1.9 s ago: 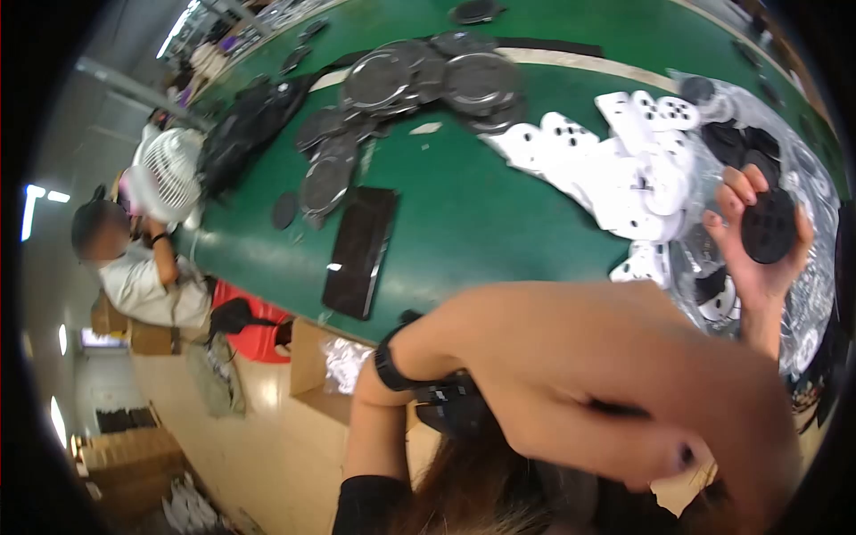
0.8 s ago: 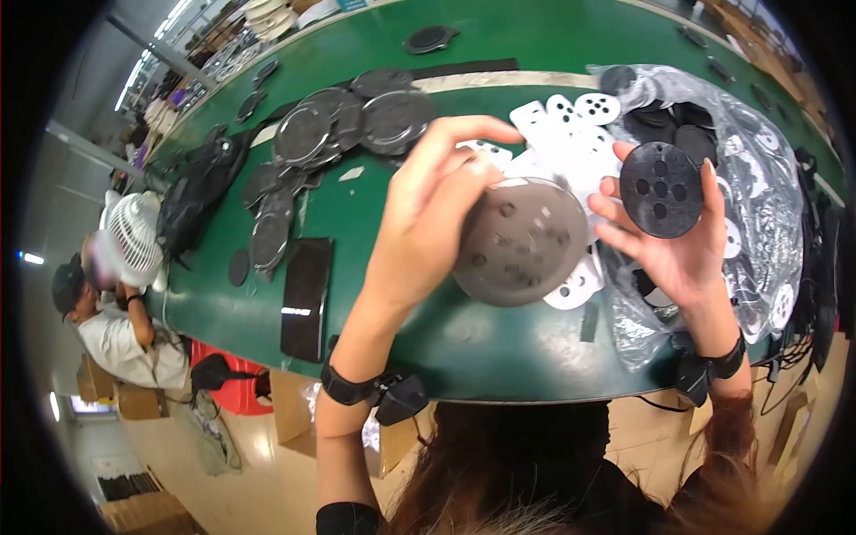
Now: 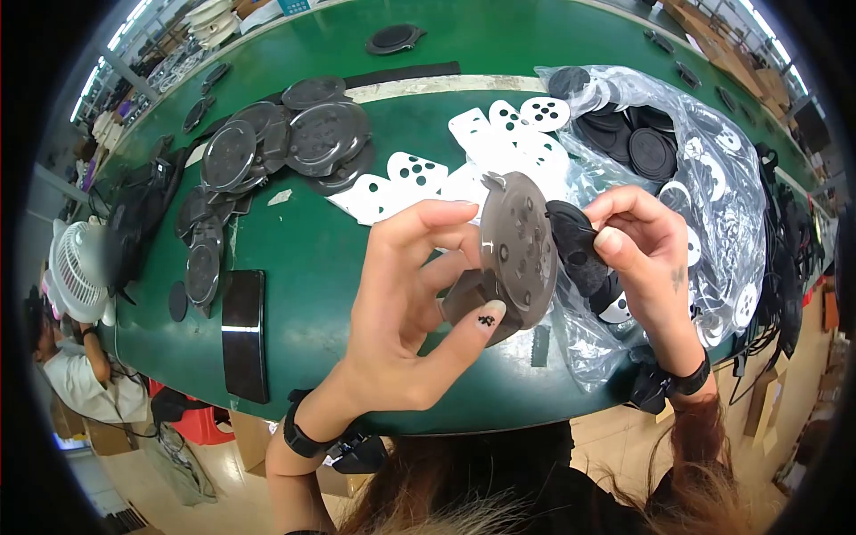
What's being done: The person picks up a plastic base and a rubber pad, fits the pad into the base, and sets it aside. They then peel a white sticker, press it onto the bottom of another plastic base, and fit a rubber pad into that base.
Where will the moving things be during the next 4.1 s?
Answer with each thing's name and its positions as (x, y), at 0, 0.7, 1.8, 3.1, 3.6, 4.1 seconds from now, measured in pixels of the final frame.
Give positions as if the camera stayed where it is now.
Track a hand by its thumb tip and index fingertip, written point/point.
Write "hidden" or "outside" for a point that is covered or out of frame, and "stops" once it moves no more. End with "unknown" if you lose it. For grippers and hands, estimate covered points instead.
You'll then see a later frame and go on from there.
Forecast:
black rubber pad: (578, 247) (567, 261) (517, 227) hidden (508, 35) (508, 35)
translucent gray plastic base: (515, 251) (533, 269) (518, 227) hidden (509, 37) (509, 37)
translucent gray plastic base: hidden hidden (167, 129) (167, 129) (169, 125) (181, 115)
left hand: (485, 315)/(465, 200) (507, 341)/(486, 223) (480, 275)/(431, 195) (498, 342)/(505, 313) (483, 323)/(490, 291) (460, 328)/(466, 305)
right hand: (594, 241)/(590, 213) (569, 258)/(581, 235) (551, 194)/(550, 193) (263, 84)/(266, 74) (218, 123)/(205, 130) (225, 118)/(220, 118)

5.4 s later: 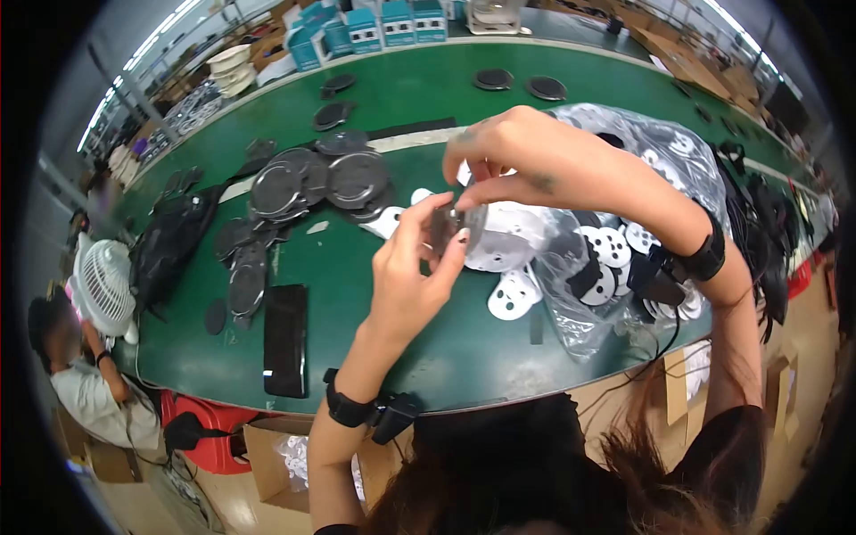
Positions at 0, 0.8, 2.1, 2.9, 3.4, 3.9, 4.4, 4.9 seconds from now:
translucent gray plastic base: (455, 227) (485, 284) (501, 291) (513, 297) (511, 294) (510, 289) (498, 283) (467, 296)
black rubber pad: hidden (592, 210) (510, 241) (504, 259) (503, 258) (509, 254) (512, 238) (507, 220)
white sticker backing with holes: hidden (592, 210) (512, 240) (507, 259) (506, 258) (515, 256) (537, 217) hidden
left hand: (462, 237)/(444, 196) (443, 237)/(448, 278) (505, 279)/(505, 268) (515, 292)/(513, 276) (514, 292)/(513, 275) (512, 289)/(511, 272) (492, 268)/(485, 267) (470, 238)/(478, 264)
right hand: (481, 201)/(484, 178) (605, 197)/(599, 180) (522, 267)/(523, 240) (532, 286)/(529, 267) (534, 283)/(528, 264) (535, 275)/(532, 257) (563, 215)/(559, 204) (536, 246)/(540, 206)

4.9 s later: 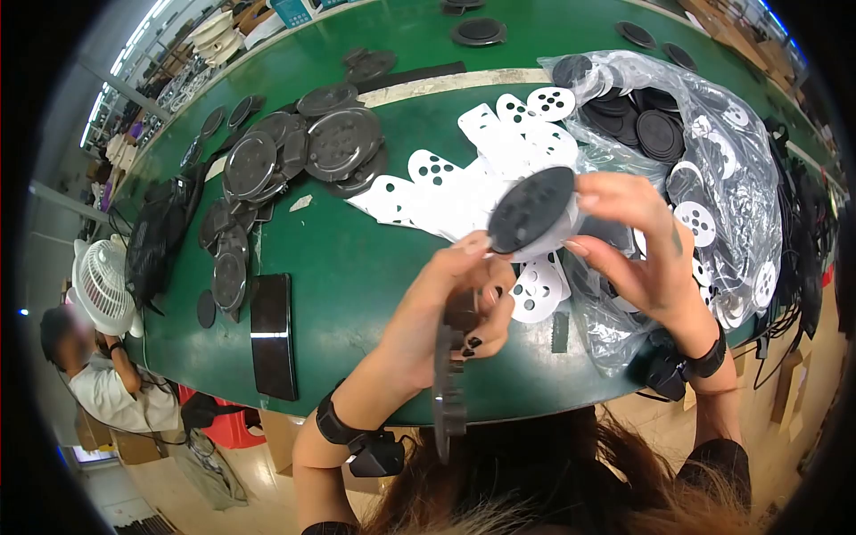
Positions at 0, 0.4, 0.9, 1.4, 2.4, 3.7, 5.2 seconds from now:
translucent gray plastic base: (448, 392) (446, 392) (471, 399) (502, 242) (530, 244) (549, 235) (475, 2)
black rubber pad: (531, 210) (568, 249) (554, 230) (630, 161) (581, 218) (562, 232) outside
translucent gray plastic base: (370, 64) (370, 64) (370, 64) (370, 64) (370, 64) (370, 64) (543, 33)
left hand: (475, 235)/(486, 271) (504, 258)/(519, 303) (523, 266)/(534, 312) (408, 209)/(459, 205) (505, 286)/(499, 206) (515, 286)/(507, 211) (479, 281)/(505, 248)
right hand: (571, 248)/(584, 196) (560, 258)/(563, 187) (559, 263)/(562, 185) (668, 188)/(598, 137) (600, 211)/(583, 189) (546, 290)/(591, 189) (544, 49)/(561, 41)

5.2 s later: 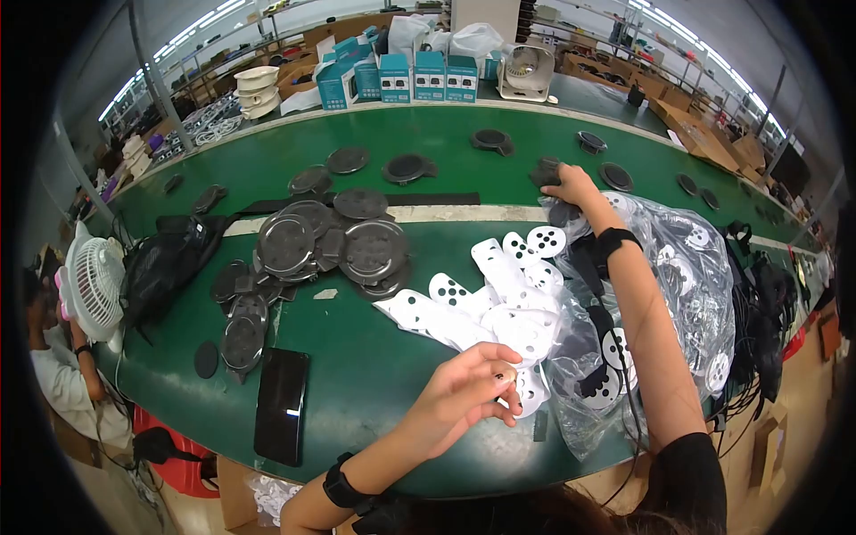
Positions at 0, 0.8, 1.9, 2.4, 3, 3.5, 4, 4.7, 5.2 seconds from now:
translucent gray plastic base: (547, 174) (504, 326) (515, 446) (518, 444) (524, 446) (527, 442) (526, 439) (510, 439) (509, 441)
black rubber pad: hidden hidden (574, 355) (537, 361) (533, 365) (534, 367) (531, 368) (539, 387) (554, 378)
white sticker backing with holes: hidden hidden (574, 351) (538, 360) (534, 363) (536, 365) (534, 365) hidden hidden
left hand: (501, 381)/(516, 360) (455, 328)/(470, 310) (527, 385)/(527, 369) (523, 387)/(519, 395) (529, 392)/(526, 392) (529, 396)/(528, 390) (527, 399)/(526, 389) (496, 383)/(505, 380) (509, 384)/(514, 377)
right hand: (545, 187)/(559, 179) (563, 294)/(557, 302) (589, 367)/(604, 349) (557, 396)/(562, 380) (550, 394)/(557, 381) (558, 397)/(559, 380) (554, 394)/(557, 383) (582, 344)/(576, 304) (596, 382)/(527, 358)

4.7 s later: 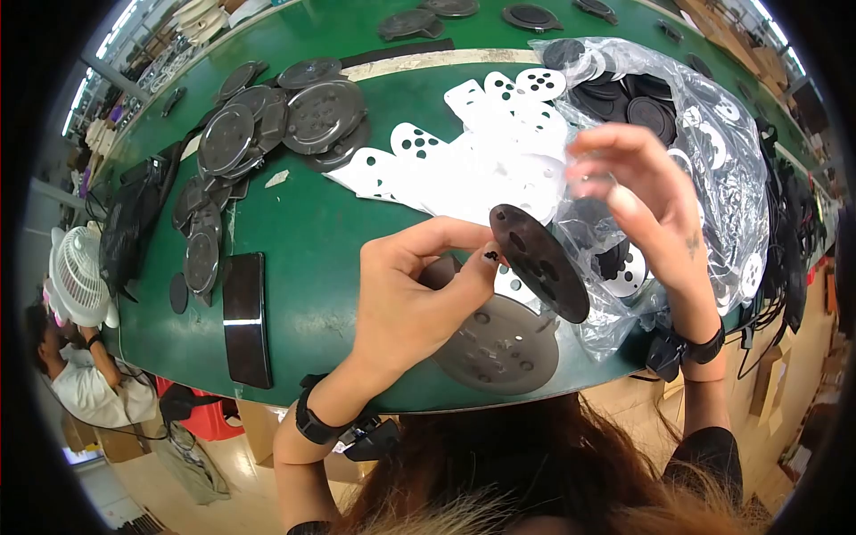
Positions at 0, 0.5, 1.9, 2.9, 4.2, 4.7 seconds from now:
translucent gray plastic base: (498, 344) (495, 347) (525, 207) (524, 220) (533, 213) (506, 152)
black rubber pad: (539, 262) (561, 248) (567, 204) (563, 210) (536, 218) (508, 150)
left hand: (475, 258)/(489, 252) (494, 257)/(502, 247) (511, 263)/(499, 210) (518, 271)/(504, 223) (467, 226)/(469, 182) (463, 210)/(439, 158)
right hand: (603, 195)/(586, 137) (631, 258)/(518, 217) (584, 196)/(570, 170) (580, 192)/(561, 180) (573, 206)/(575, 140) (535, 118)/(543, 140)

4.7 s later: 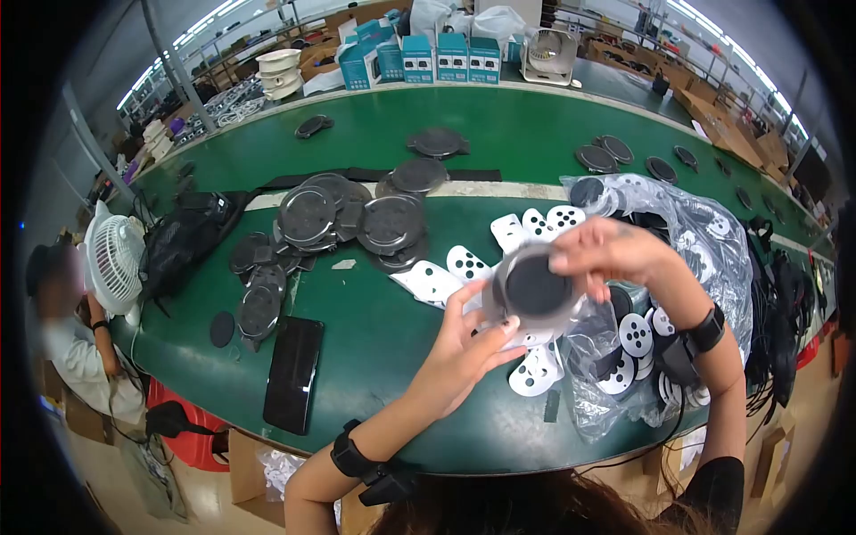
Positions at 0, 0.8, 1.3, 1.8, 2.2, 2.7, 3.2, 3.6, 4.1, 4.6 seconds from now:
translucent gray plastic base: (538, 286) (610, 148) stops
black rubber pad: (539, 285) (611, 146) stops
translucent gray plastic base: (437, 142) (455, 140) (474, 144) (493, 230) (515, 294) (568, 347) (547, 406) (539, 421) (532, 404) (533, 383)
black rubber pad with white backing: hidden hidden hidden hidden hidden (645, 246) (642, 244) (638, 242) (554, 325) (533, 318)
left hand: (506, 323)/(490, 283) (535, 376)/(540, 322) (531, 370)/(539, 326) (496, 310)/(487, 269) (512, 327)/(510, 297) (524, 351)/(527, 340) (506, 331)/(513, 381) (527, 353)/(542, 355) (528, 359)/(537, 351) (520, 361)/(522, 356)
right hand: (559, 264)/(562, 278) (465, 160)/(473, 127) (502, 158)/(498, 137) (516, 273)/(510, 237) (615, 295)/(605, 275) (646, 266)/(655, 229) (640, 260)/(653, 227) (651, 228)/(649, 232) (576, 310)/(584, 287) (541, 355)/(546, 334)

